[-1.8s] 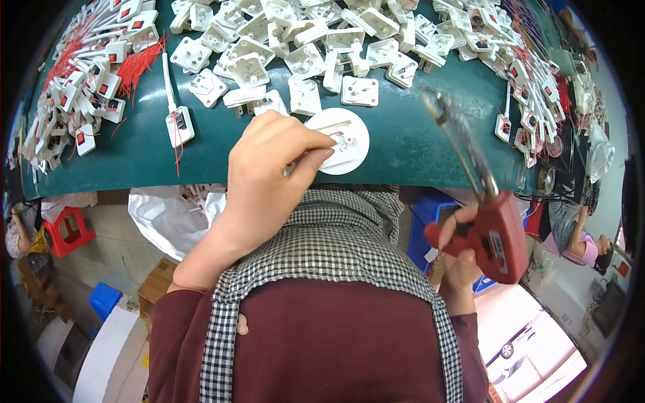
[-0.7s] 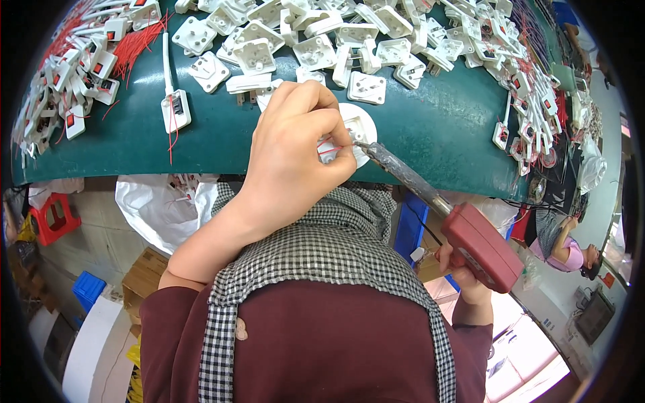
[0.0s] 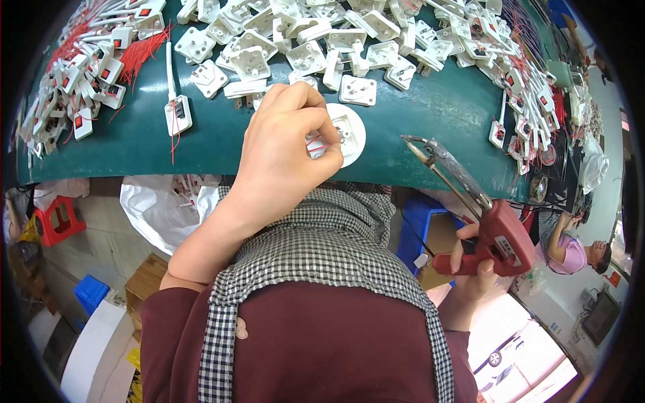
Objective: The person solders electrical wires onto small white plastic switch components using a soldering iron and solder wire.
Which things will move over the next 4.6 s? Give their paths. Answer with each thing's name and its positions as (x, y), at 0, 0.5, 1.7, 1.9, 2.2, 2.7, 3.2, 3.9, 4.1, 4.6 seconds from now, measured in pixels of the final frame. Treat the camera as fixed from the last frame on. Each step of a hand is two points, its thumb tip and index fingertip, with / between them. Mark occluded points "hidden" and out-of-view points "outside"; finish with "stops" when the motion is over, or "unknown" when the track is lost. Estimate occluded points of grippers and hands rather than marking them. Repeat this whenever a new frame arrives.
red soldering gun: (499, 232) (529, 171) (500, 232) (503, 236) (504, 240) (459, 201) (439, 168) (462, 141) (454, 142) (477, 155)
white plastic plug base: (340, 137) (314, 141) hidden hidden hidden hidden hidden hidden hidden hidden
white switch with stem and red wires: (497, 134) (497, 134) (477, 205) (481, 208) (477, 209) (410, 199) (368, 193) (371, 190) (371, 197) (335, 176)
left hand: (324, 147)/(323, 141) (310, 153)/(309, 134) (292, 138)/(326, 122) (296, 138)/(332, 129) (290, 140)/(318, 142) (364, 198)/(426, 148) (383, 207)/(384, 173) (386, 207)/(392, 170) (386, 198)/(392, 178) (369, 184)/(365, 181)
right hand: (490, 267)/(479, 211) (509, 167)/(554, 174) (475, 215)/(523, 231) (478, 220)/(527, 233) (475, 221)/(527, 236) (386, 229)/(518, 178) (359, 205)/(468, 131) (391, 175)/(466, 91) (387, 176)/(468, 90) (387, 178)/(476, 103)

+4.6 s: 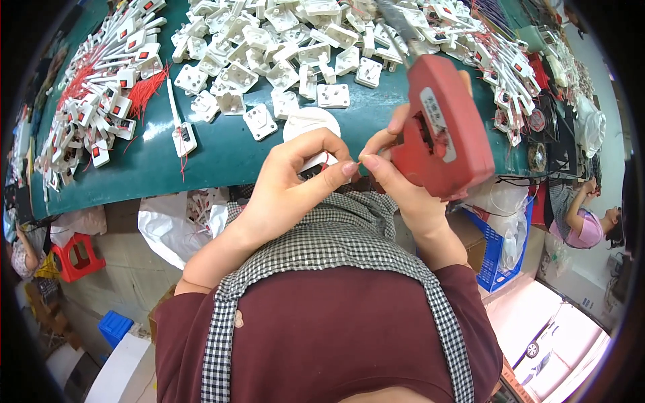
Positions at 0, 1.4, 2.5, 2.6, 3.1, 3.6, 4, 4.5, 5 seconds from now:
red soldering gun: (443, 121) (442, 219) (422, 221) (437, 221) (350, 98) (367, 129) (366, 131) (462, 197) (456, 229)
white switch with stem and red wires: (319, 163) hidden hidden hidden hidden (276, 134) hidden hidden hidden
left hand: (350, 166)/(347, 165) (299, 141)/(299, 136) (302, 139)/(299, 138) (301, 140)/(301, 136) (303, 141)/(299, 135) (291, 158)/(295, 144) (304, 147)/(299, 138) (306, 145)/(303, 140) (311, 150)/(304, 147)
right hand: (366, 158)/(434, 77) (415, 256)/(420, 189) (384, 246)/(394, 210) (387, 253)/(405, 203) (327, 148)/(334, 67) (319, 161)/(382, 94) (321, 165)/(374, 91) (431, 219)/(421, 190) (419, 255)/(425, 226)

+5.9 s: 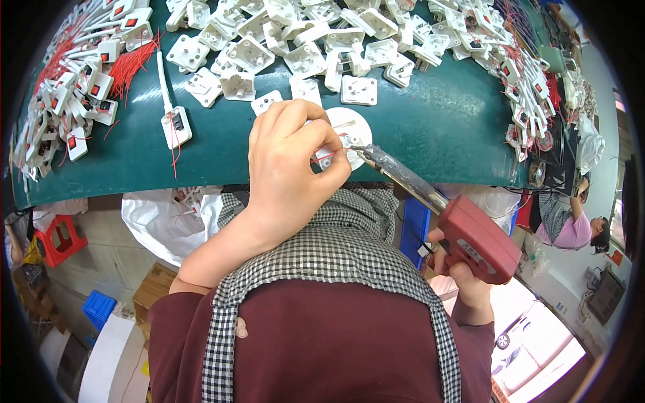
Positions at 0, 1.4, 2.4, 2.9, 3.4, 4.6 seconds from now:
red soldering gun: (472, 232) (473, 225) (523, 126) (472, 52) (402, 108) (564, 128)
white plastic plug base: (345, 140) (345, 139) (340, 141) (103, 229) hidden hidden
white plastic plug base: hidden hidden hidden (440, 55) (347, 109) (317, 131)
left hand: (334, 154)/(327, 152) (333, 154)/(326, 153) (329, 153)/(322, 146) (137, 244)/(96, 209) (260, 161)/(247, 130) (298, 150)/(316, 141)
right hand: (457, 268)/(450, 207) (453, 267)/(448, 199) (469, 122)/(526, 104) (435, 65)/(489, 38) (362, 131)/(410, 63) (544, 123)/(580, 133)

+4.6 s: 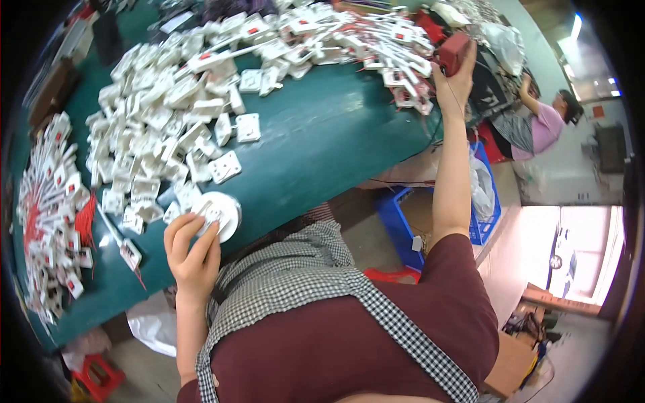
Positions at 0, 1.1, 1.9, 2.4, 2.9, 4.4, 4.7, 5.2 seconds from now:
red soldering gun: (453, 52) (293, 132) (276, 180) (292, 164) (367, 219) (369, 229) (370, 228) (335, 146)
white switch with stem and red wires: hidden (259, 230) (208, 279) hidden hidden hidden hidden hidden
left hand: (213, 235)/(216, 224) (282, 243)/(259, 177) (220, 269)/(223, 263) (219, 225)/(213, 225) (215, 227)/(209, 233) (217, 225)/(213, 227) (217, 226)/(213, 228) (215, 224)/(209, 224)
right hand: (434, 64)/(471, 42) (267, 202)/(284, 109) (247, 237)/(278, 138) (260, 219)/(260, 149) (354, 266)/(336, 215) (348, 266)/(336, 246) (347, 261)/(334, 243) (309, 228)/(300, 165)

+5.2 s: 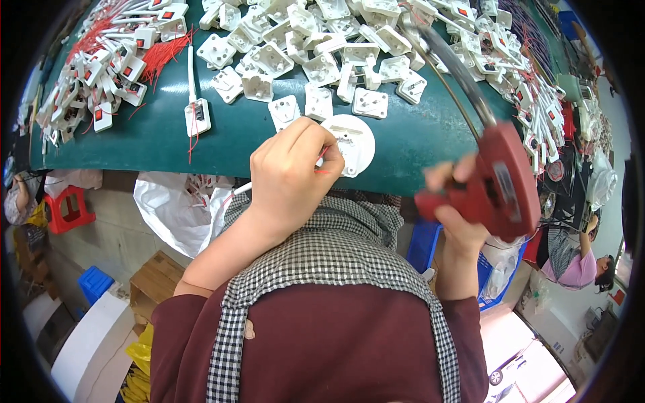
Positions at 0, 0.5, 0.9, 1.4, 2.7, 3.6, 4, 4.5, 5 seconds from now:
red soldering gun: (500, 171) (409, 130) (414, 133) (411, 146) (471, 245) (562, 275) (538, 137) (564, 180) (471, 228)
white plastic plug base: (348, 150) (343, 147) (345, 149) (349, 147) (347, 146) (334, 143) (263, 135) hidden hidden
left hand: (324, 147)/(323, 144) (325, 155)/(321, 135) (321, 184)/(315, 172) (327, 163)/(330, 158) (338, 161)/(333, 156) (320, 158)/(315, 150) (254, 164)/(250, 146) (219, 161)/(206, 142) (331, 134)/(316, 120)
right hand: (436, 220)/(450, 157) (343, 179)/(394, 94) (352, 166)/(426, 97) (342, 172)/(425, 112) (443, 278)/(443, 228) (537, 307)/(564, 252) (524, 150)/(561, 134) (547, 170)/(589, 183) (434, 212)/(501, 222)

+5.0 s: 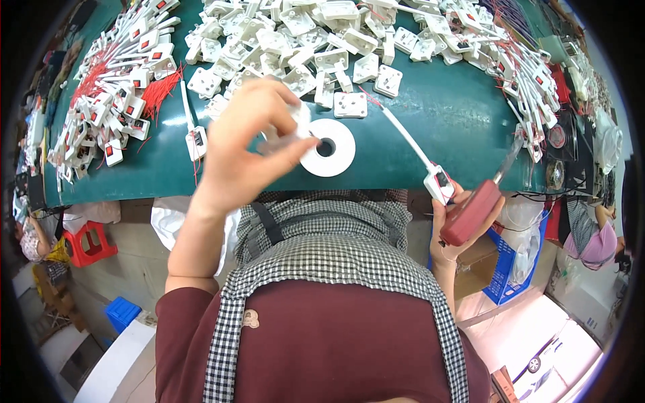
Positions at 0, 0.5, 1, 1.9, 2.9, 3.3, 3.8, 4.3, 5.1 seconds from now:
red soldering gun: (474, 210) (490, 210) (447, 185) (448, 155) (425, 154) (411, 156) (406, 151) (390, 117) (454, 240)
white plastic plug base: (289, 123) (328, 138) (325, 141) (317, 148) (317, 148) (317, 148) (317, 148) (326, 153) (333, 154)
white switch with stem and red wires: (438, 184) (454, 182) (386, 178) (336, 200) (327, 215) (312, 200) hidden hidden hidden
left hand: (309, 139)/(291, 128) (338, 155)/(329, 151) (367, 196)/(395, 132) (358, 205)/(362, 167) (350, 236)/(349, 155) (348, 207)/(338, 198) (337, 204)/(341, 194) (299, 154)/(303, 144) (315, 158)/(306, 158)
right hand: (434, 200)/(503, 198) (448, 197)/(520, 199) (387, 202)/(510, 145) (351, 186)/(414, 97) (350, 191)/(415, 98) (338, 201)/(414, 99) (336, 190)/(403, 97) (350, 141)/(413, 81) (421, 277)/(424, 219)

